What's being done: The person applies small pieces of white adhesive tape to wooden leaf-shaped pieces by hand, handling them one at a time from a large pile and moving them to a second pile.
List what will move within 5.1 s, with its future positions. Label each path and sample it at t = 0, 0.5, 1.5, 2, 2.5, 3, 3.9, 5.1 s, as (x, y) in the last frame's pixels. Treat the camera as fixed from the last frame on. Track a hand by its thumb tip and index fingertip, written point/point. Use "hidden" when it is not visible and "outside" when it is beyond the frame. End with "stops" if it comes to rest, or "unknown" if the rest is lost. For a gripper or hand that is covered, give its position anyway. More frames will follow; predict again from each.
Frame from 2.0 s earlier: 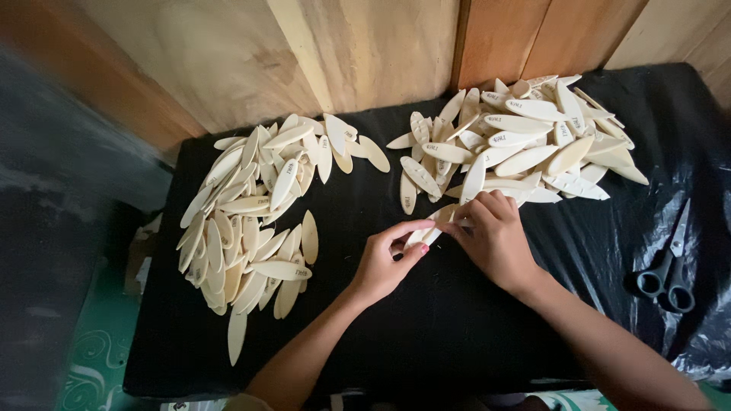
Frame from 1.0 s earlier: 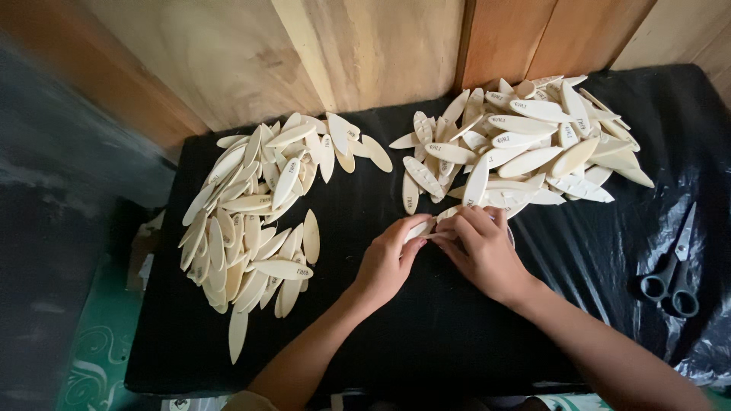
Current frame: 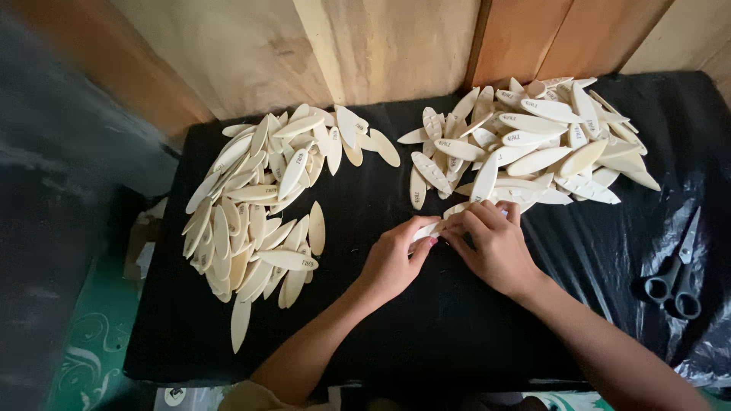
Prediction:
leaf-shaped wooden piece: (427, 231) (422, 236) (416, 249) (412, 244) (377, 208) (415, 180) (457, 172) hidden
roll of white adhesive tape: (512, 238) (512, 238) (512, 238) (512, 238) (512, 238) (512, 238) (512, 238) (485, 245)
left hand: (430, 240)/(437, 223) (431, 239)/(435, 226) (439, 246)/(433, 245) (439, 246)/(434, 243) (392, 204)/(391, 201) (418, 192)/(426, 174) (483, 168)/(491, 154) (425, 225)/(419, 220)
right hand: (450, 236)/(452, 229) (445, 240)/(445, 233) (438, 250)/(445, 247) (438, 248)/(442, 247) (427, 266)/(432, 268) (426, 269)/(423, 268) (438, 249)/(438, 242) (453, 225)/(446, 218)

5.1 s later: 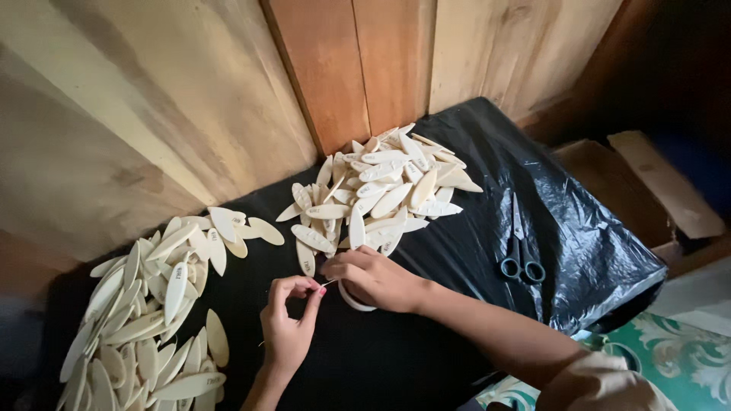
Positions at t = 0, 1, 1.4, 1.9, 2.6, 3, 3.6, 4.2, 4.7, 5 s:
roll of white adhesive tape: (360, 291) (423, 177) (426, 255) (434, 290) (465, 233) (478, 233) (464, 242) stops
leaf-shaped wooden piece: (176, 292) (176, 292) (176, 292) (176, 292) (176, 292) (176, 292) (176, 292) (179, 283) (278, 276) (320, 279)
left hand: (319, 289)/(311, 287) (332, 306)/(322, 331) (312, 304)/(303, 306) (316, 307)/(305, 301) (319, 319)/(302, 343) (307, 315)/(306, 313) (297, 299)/(283, 293) (194, 297)/(167, 278) (278, 286)/(272, 268) (323, 305)/(319, 276)
right hand: (341, 280)/(332, 277) (438, 186)/(423, 153) (446, 236)/(432, 230) (418, 281)/(415, 277) (472, 212)/(468, 202) (471, 227)/(470, 205) (329, 294)/(331, 288) (335, 299)/(336, 293) (333, 291)/(337, 293) (347, 276)/(355, 280)

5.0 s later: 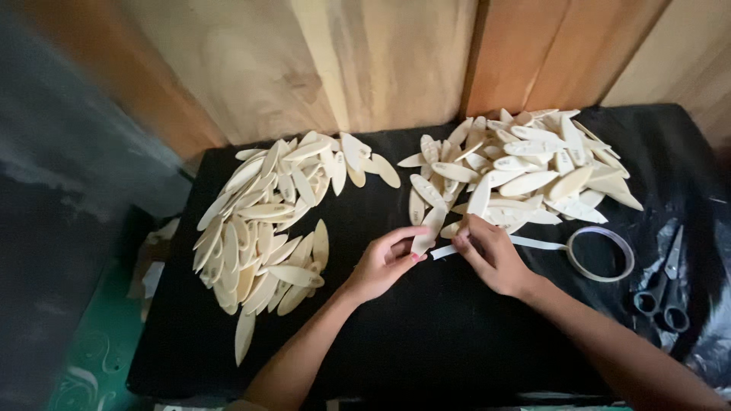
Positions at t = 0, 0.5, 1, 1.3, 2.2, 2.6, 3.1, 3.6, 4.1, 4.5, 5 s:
leaf-shaped wooden piece: (428, 231) (447, 260) (443, 254) (442, 255) (442, 257) (446, 258) (447, 259) (440, 251) (441, 246) (429, 254) (431, 233)
left hand: (420, 256)/(425, 228) (435, 273)/(447, 247) (424, 258)/(436, 242) (426, 260)/(439, 243) (435, 267)/(441, 246) (436, 271)/(443, 248) (439, 271)/(445, 249) (421, 257)/(431, 241) (420, 255)/(432, 241) (423, 257)/(431, 242) (408, 239)/(413, 231)
right hand: (456, 239)/(460, 245) (452, 257)/(460, 262) (447, 256)/(458, 262) (446, 258)/(458, 262) (443, 260)/(456, 261) (443, 260)/(453, 258) (442, 262)/(452, 257) (441, 253)/(444, 249) (441, 253)/(447, 251) (444, 257)/(447, 256) (469, 238)/(461, 217)

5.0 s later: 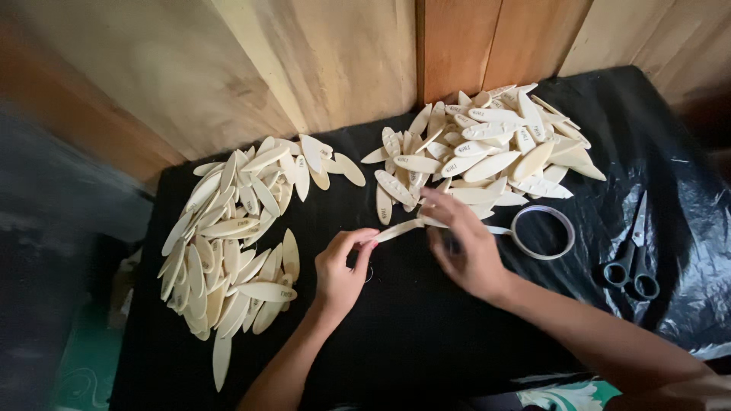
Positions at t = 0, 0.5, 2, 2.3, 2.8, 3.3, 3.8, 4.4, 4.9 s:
leaf-shaped wooden piece: (394, 232) (387, 230) (357, 210) (360, 218) (362, 221) (392, 224) (391, 224) (386, 221) (408, 232)
leaf-shaped wooden piece: (438, 195) (438, 195) (450, 177) (475, 172) (522, 160) stops
left hand: (373, 240)/(377, 231) (360, 232)/(363, 228) (341, 231)/(340, 230) (346, 232)/(343, 229) (343, 232)/(338, 230) (374, 242)/(364, 252) (380, 245)/(366, 258) (374, 241)/(362, 262) (391, 254)/(377, 277)
right hand: (431, 233)/(419, 214) (428, 231)/(416, 220) (457, 194)/(460, 185) (494, 156)/(501, 137) (447, 208)/(437, 193) (416, 249)/(416, 234) (410, 274)/(408, 235) (425, 247)/(429, 247) (426, 231)/(432, 231)

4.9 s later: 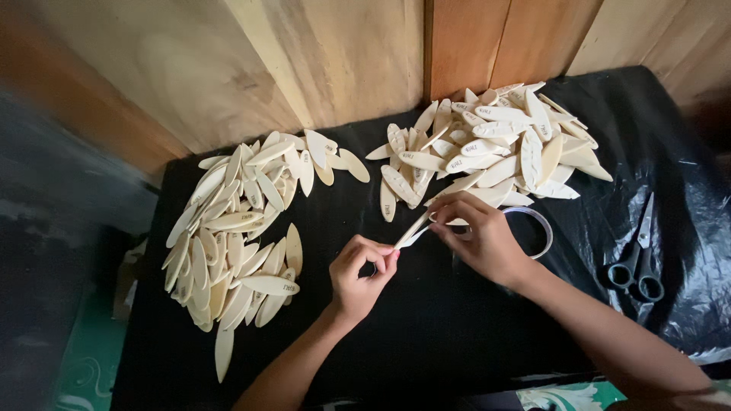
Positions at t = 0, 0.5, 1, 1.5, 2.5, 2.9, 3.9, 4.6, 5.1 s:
leaf-shaped wooden piece: (413, 229) (414, 234) (415, 238) (417, 242) (406, 250) (405, 249) (392, 254) (390, 265) (392, 271)
left hand: (396, 250)/(381, 273) (400, 256)/(383, 279) (403, 259)/(385, 283) (408, 266)/(390, 287) (403, 255)/(404, 252) (403, 255)/(403, 255) (406, 250)/(402, 247) (407, 256)/(407, 253) (409, 268)/(413, 263)
right hand: (431, 229)/(437, 228) (431, 229)/(435, 229) (431, 230)/(434, 229) (429, 228)/(435, 226) (419, 252)/(422, 246) (417, 248)/(420, 245) (416, 252)/(417, 244) (415, 257)/(414, 249) (421, 268)/(420, 261)

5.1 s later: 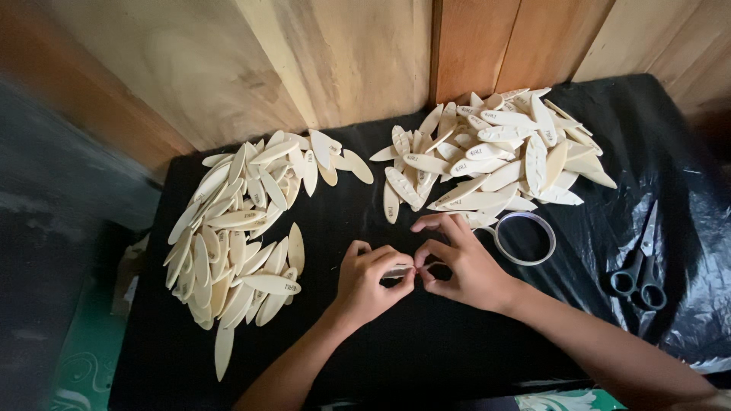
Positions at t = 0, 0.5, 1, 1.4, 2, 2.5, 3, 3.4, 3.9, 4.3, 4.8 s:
leaf-shaped wooden piece: (395, 273) (393, 275) (383, 266) (383, 265) (371, 244) (364, 233) (389, 245) (391, 247) (409, 251) (402, 258) (411, 248)
left hand: (412, 270)/(416, 266) (414, 273)/(413, 269) (411, 259)/(409, 257) (406, 256)/(406, 251) (375, 228)/(376, 219) (347, 220)/(337, 215) (366, 235)/(354, 230) (365, 239)/(349, 237) (395, 257)/(379, 252) (407, 263)/(405, 250) (403, 259)/(405, 240)
right hand: (424, 271)/(423, 264) (420, 275)/(424, 270) (415, 266)/(410, 265) (418, 261)/(420, 249) (418, 260)/(413, 248) (426, 242)/(429, 232) (421, 245)/(417, 254) (424, 249)/(426, 257) (419, 259)/(423, 254) (419, 263)/(421, 262) (422, 252)/(423, 245)

